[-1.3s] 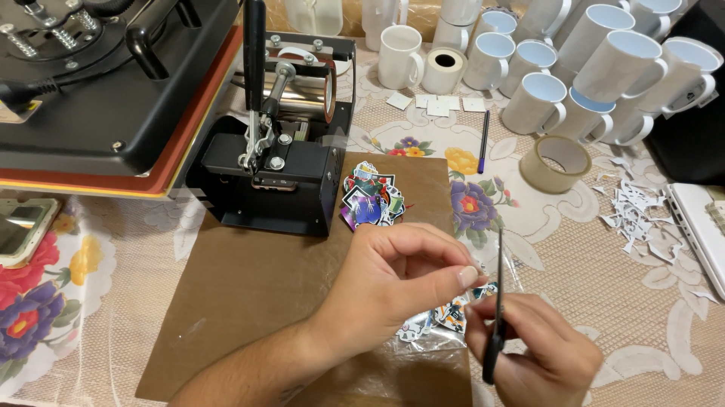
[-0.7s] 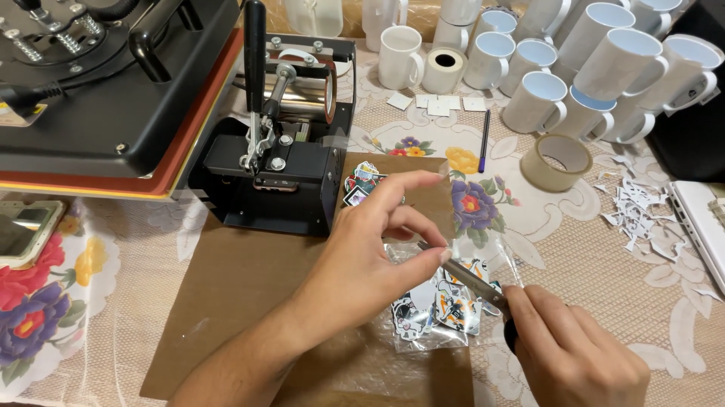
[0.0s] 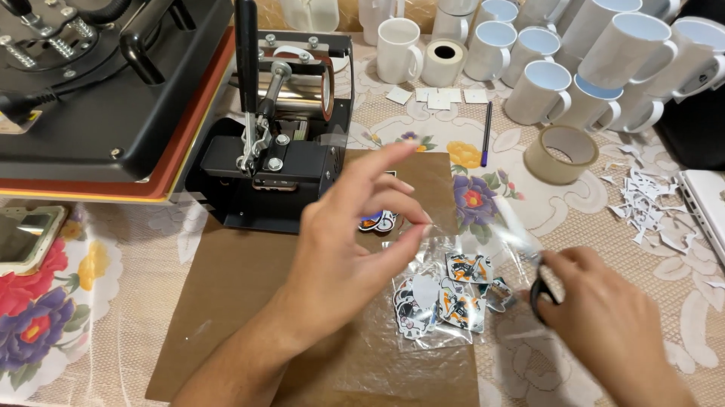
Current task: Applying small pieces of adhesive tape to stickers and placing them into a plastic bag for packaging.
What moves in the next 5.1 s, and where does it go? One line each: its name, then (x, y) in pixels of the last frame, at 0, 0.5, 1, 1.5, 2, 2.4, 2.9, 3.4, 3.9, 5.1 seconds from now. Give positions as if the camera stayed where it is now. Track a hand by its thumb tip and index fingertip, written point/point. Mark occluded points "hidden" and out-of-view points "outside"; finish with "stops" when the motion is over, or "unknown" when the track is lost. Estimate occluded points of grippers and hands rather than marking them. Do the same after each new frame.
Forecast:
black-handled scissors: (528, 254) (566, 253) stops
purple-blue sticker with white back: (370, 218) (370, 218) (370, 218) (370, 218) (370, 218) (359, 217) (548, 266) (595, 279) (648, 245) (662, 196)
small piece of clear tape: (435, 227) (408, 217) (379, 208) (393, 212) (398, 211) (406, 216) (508, 233) (517, 245) (515, 255) (521, 271)
left hand: (423, 226)/(409, 145) (400, 214)/(368, 135) (375, 205)/(326, 125) (383, 210)/(347, 130) (387, 209)/(356, 131) (394, 214)/(368, 136) (487, 287)/(469, 181) (493, 291)/(482, 200) (492, 290)/(488, 201) (477, 264)/(462, 176)
right hand: (524, 296)/(544, 260) (498, 250)/(466, 222) (371, 224)/(365, 208) (408, 240)/(406, 224) (385, 218)/(387, 196) (386, 218)/(392, 194) (514, 290)/(497, 279) (516, 311)/(507, 296) (524, 267)/(514, 255) (526, 275)/(525, 272)

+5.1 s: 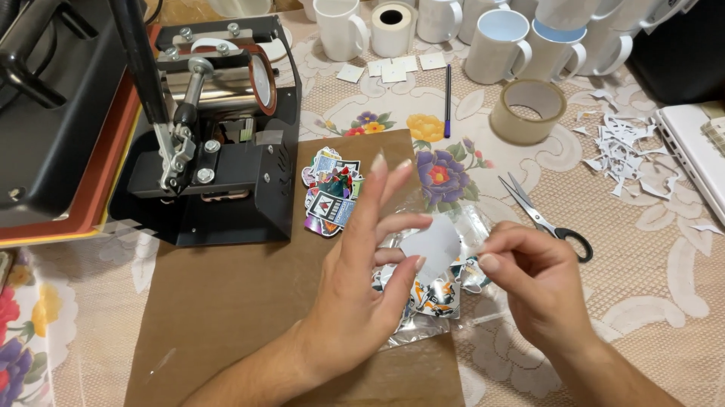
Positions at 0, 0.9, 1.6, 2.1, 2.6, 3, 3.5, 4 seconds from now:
purple-blue sticker with white back: (431, 245) (441, 259) (454, 267) (450, 238) (408, 255) (416, 253) (414, 249) (397, 260)
left hand: (417, 261)/(376, 168) (439, 280)/(349, 193) (448, 295)/(375, 276) (430, 267)/(366, 170) (382, 255)/(419, 239) (399, 252)/(410, 246) (406, 247)/(410, 245) (267, 207)/(283, 170)
right hand: (482, 259)/(482, 255) (472, 281)/(475, 279) (471, 277)/(477, 273) (477, 250)/(476, 248) (453, 254)/(457, 239) (486, 263)/(447, 244) (460, 256)/(450, 244) (449, 261)/(471, 274)

